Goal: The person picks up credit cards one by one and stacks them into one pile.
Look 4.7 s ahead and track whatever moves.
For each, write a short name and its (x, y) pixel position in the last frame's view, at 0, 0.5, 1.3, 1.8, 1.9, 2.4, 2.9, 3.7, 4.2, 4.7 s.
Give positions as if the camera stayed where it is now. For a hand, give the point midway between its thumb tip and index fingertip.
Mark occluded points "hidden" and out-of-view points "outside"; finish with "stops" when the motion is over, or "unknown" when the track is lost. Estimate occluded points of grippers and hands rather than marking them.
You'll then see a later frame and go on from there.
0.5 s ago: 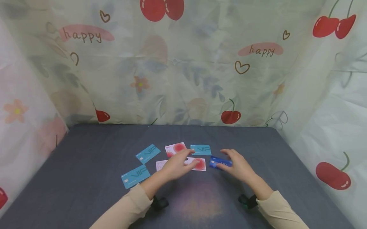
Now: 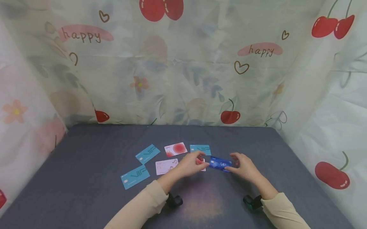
dark blue VIP card: (221, 163) (221, 163) (221, 164) (221, 164) (221, 164) (222, 163) (221, 159) (217, 157) (214, 158) (211, 159)
left hand: (206, 157) (209, 158) (212, 161) (212, 161) (212, 161) (214, 160) (212, 156) (207, 153) (204, 155) (201, 155)
right hand: (226, 159) (228, 164) (229, 165) (229, 165) (228, 165) (229, 165) (228, 160) (224, 157) (221, 157) (218, 158)

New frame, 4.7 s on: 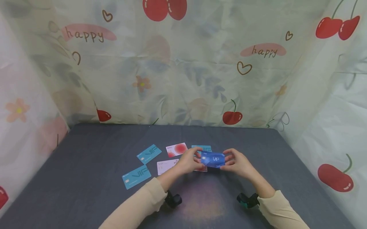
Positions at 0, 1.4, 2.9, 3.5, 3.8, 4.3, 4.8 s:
dark blue VIP card: (213, 160) (201, 164) (189, 168) (183, 170) (181, 171) (180, 173) (181, 177)
left hand: (203, 156) (192, 161) (179, 167) (174, 168) (172, 169) (171, 171) (171, 175)
right hand: (220, 159) (210, 162) (197, 165) (193, 167) (191, 167) (190, 170) (191, 174)

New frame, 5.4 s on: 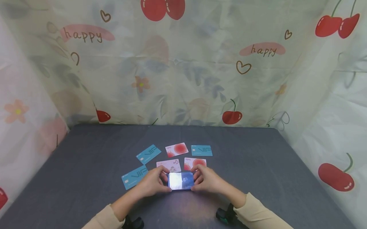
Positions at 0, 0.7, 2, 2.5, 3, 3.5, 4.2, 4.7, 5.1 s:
left hand: (171, 179) (171, 183) (172, 184) (171, 185) (171, 184) (171, 184) (171, 181) (173, 176) (178, 172)
right hand: (191, 178) (190, 181) (190, 182) (190, 183) (190, 183) (190, 182) (191, 180) (194, 175) (197, 172)

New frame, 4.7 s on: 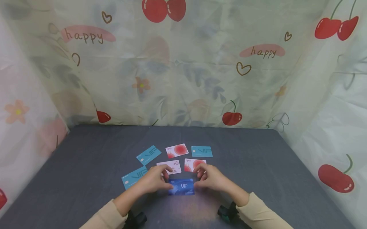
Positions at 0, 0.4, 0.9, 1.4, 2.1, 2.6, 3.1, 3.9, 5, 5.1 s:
left hand: (174, 177) (179, 173) (184, 165) (186, 164) (187, 164) (187, 164) (187, 164) (187, 163) stops
right hand: (194, 176) (197, 172) (202, 168) (204, 165) (204, 164) stops

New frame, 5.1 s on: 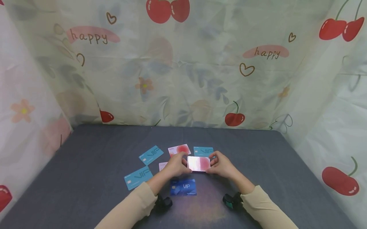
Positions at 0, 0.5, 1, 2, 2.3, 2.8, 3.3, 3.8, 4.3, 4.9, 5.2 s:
pink card with red circles: (199, 163) (198, 163) (198, 162) (195, 164) (194, 166) (193, 166) (191, 168) (188, 169) (186, 170) (185, 172) (185, 173)
left hand: (190, 161) (189, 159) (188, 160) (186, 162) (184, 163) (183, 163) (181, 166) (179, 166) (177, 167) (175, 169) (175, 170)
right hand: (207, 162) (207, 161) (206, 161) (204, 163) (203, 163) (202, 164) (200, 166) (197, 167) (195, 168) stops

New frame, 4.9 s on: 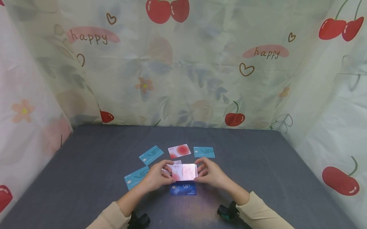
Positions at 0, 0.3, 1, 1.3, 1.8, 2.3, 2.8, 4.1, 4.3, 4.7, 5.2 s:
pink card with red circles: (185, 172) (185, 173) (183, 176) (182, 177) (182, 178) (182, 180) (183, 182) (183, 184) stops
left hand: (175, 169) (175, 170) (174, 173) (174, 173) (173, 175) (173, 177) (173, 179) (173, 181) (173, 182) stops
right hand: (194, 169) (194, 170) (192, 172) (192, 173) (192, 175) (192, 176) (192, 178) (192, 180) stops

